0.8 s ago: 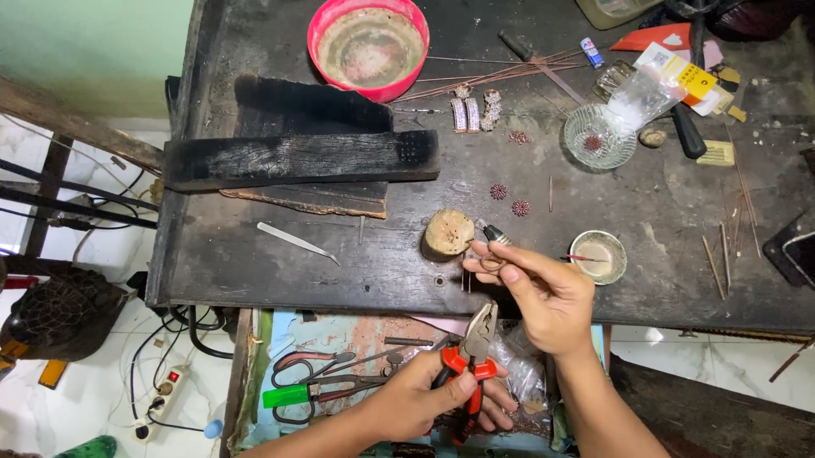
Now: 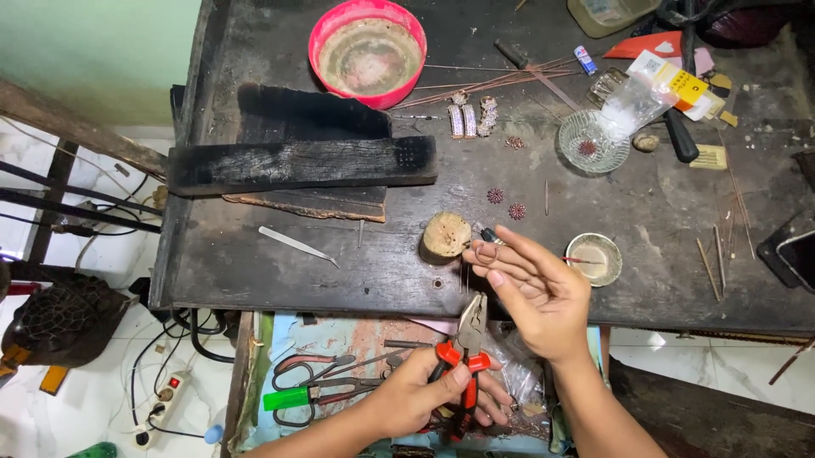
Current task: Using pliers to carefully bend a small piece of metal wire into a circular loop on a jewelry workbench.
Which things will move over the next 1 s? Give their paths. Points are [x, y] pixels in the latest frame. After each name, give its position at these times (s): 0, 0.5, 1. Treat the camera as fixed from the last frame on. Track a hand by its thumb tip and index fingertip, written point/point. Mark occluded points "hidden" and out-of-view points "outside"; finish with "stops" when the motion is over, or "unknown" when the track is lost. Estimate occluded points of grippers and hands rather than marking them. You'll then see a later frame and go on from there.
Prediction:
small metal wire loop: [485, 254] [488, 257] [494, 270]
left hand: [471, 368]/[500, 385] [467, 368]/[499, 372] [466, 366]/[493, 357]
right hand: [490, 276]/[497, 231] [500, 275]/[499, 240] [491, 286]/[501, 259]

